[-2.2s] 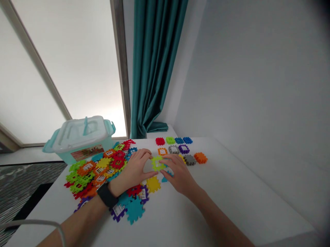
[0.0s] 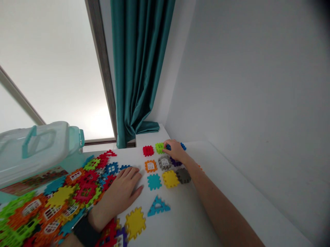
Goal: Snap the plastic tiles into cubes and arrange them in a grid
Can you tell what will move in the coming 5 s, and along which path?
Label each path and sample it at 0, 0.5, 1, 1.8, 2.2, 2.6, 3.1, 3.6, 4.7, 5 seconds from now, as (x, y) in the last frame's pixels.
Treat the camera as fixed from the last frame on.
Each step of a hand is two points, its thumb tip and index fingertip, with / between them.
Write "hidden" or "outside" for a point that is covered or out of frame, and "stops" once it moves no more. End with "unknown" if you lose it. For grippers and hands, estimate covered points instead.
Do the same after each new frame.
lime green window tile: (160, 148) (160, 147) (161, 148) (153, 153) stops
red window tile: (109, 181) (109, 181) (109, 181) (109, 181) (109, 181) (110, 184) (115, 176) (128, 169) (130, 174) (130, 175)
left hand: (140, 186)/(143, 180) (140, 187)/(143, 180) (140, 186)/(143, 180) (121, 178)/(125, 169) (105, 186)/(112, 174) (101, 192)/(110, 179) (107, 187)/(111, 173) (120, 178)/(122, 165) (121, 177)/(128, 166) (120, 175)/(129, 166)
right hand: (164, 151)/(164, 149) (164, 151)/(165, 149) (164, 150)/(165, 148) (150, 161)/(148, 159) (131, 191)/(127, 186) (131, 195)/(127, 191) (133, 182)/(131, 182) (134, 177)/(131, 158) (138, 178)/(132, 168) (138, 179)/(135, 173)

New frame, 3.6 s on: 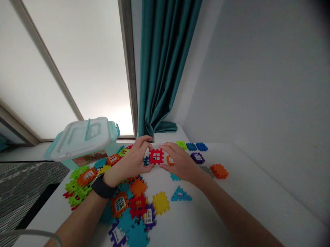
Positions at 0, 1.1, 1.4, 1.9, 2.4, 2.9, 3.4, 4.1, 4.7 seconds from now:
left hand: (149, 164)/(152, 153) (149, 164)/(155, 155) (149, 162)/(156, 156) (150, 157)/(150, 158) (150, 156)/(150, 158) (153, 166)/(155, 153) (155, 164)/(154, 154) (153, 160)/(153, 151) (157, 162)/(157, 153)
right hand: (160, 165)/(158, 148) (164, 167)/(159, 157) (163, 168)/(161, 161) (164, 165)/(162, 155) (163, 169)/(158, 155) (165, 165)/(160, 153) (165, 164)/(161, 152) (172, 154)/(168, 146) (162, 162)/(160, 153)

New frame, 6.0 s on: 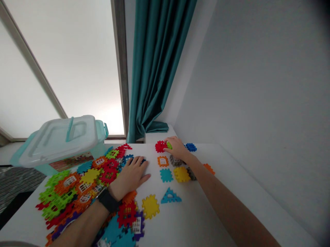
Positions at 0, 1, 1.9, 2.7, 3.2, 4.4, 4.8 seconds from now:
red window tile: (109, 176) (109, 176) (109, 176) (109, 176) (103, 178) (106, 179) (117, 188)
left hand: (149, 175)/(148, 165) (149, 175)/(148, 164) (141, 169)/(142, 162) (107, 185)/(111, 184) (93, 185)/(102, 182) (104, 185)/(107, 177) (114, 190)/(116, 179)
right hand: (164, 149)/(164, 144) (163, 150)/(162, 145) (159, 165)/(154, 157) (136, 191)/(132, 183) (134, 202)/(128, 194) (136, 200)/(129, 189) (134, 196)/(133, 177)

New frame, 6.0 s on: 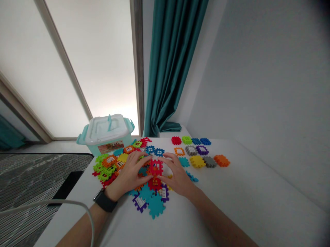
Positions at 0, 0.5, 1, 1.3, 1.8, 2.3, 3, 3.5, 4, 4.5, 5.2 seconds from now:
left hand: (150, 174)/(153, 159) (149, 173)/(152, 161) (148, 172)/(150, 162) (149, 172)/(149, 165) (152, 172)/(150, 156) (149, 169)/(150, 158) (150, 172)/(152, 159) stops
right hand: (158, 175)/(157, 160) (159, 176)/(157, 160) (161, 173)/(158, 166) (163, 171)/(159, 171) (163, 165)/(162, 167) (161, 166)/(161, 169) (159, 172)/(160, 156) stops

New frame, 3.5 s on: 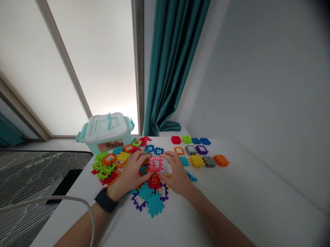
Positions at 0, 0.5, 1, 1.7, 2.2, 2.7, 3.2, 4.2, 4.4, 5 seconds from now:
red window tile: (156, 163) (156, 163) (156, 164) (156, 164) (156, 165) (164, 157) (180, 145) (175, 139) stops
left hand: (150, 171)/(152, 158) (151, 171)/(152, 158) (150, 172)/(152, 158) (150, 171)/(151, 159) (151, 173)/(152, 161) (148, 167)/(151, 160) (158, 165)/(162, 161) (168, 164)/(173, 164) stops
right hand: (159, 172)/(159, 157) (159, 172)/(159, 157) (159, 172)/(159, 157) (160, 172)/(159, 157) (159, 172)/(155, 163) (167, 163)/(166, 160) (182, 149)/(184, 148) (180, 141)/(180, 140) stops

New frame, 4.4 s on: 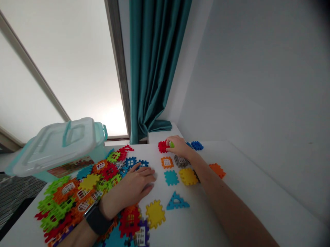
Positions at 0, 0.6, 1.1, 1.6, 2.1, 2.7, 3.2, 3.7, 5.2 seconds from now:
red window tile: (109, 172) (109, 172) (109, 172) (109, 172) (109, 172) (109, 172) (110, 172) (116, 184) (114, 188)
left hand: (151, 186)/(157, 184) (151, 187)/(158, 184) (151, 187)/(157, 184) (149, 188)/(156, 184) (132, 169)/(136, 165) (106, 181)/(111, 179) (105, 189)/(110, 175) (109, 193)/(116, 179) (103, 182)/(105, 182)
right hand: (168, 149)/(168, 148) (168, 150)/(168, 148) (168, 150)/(168, 148) (164, 151)/(164, 148) (148, 163)/(148, 159) (131, 181)/(127, 183) (111, 217)/(108, 201) (121, 207)/(116, 200) (124, 204)/(115, 191)

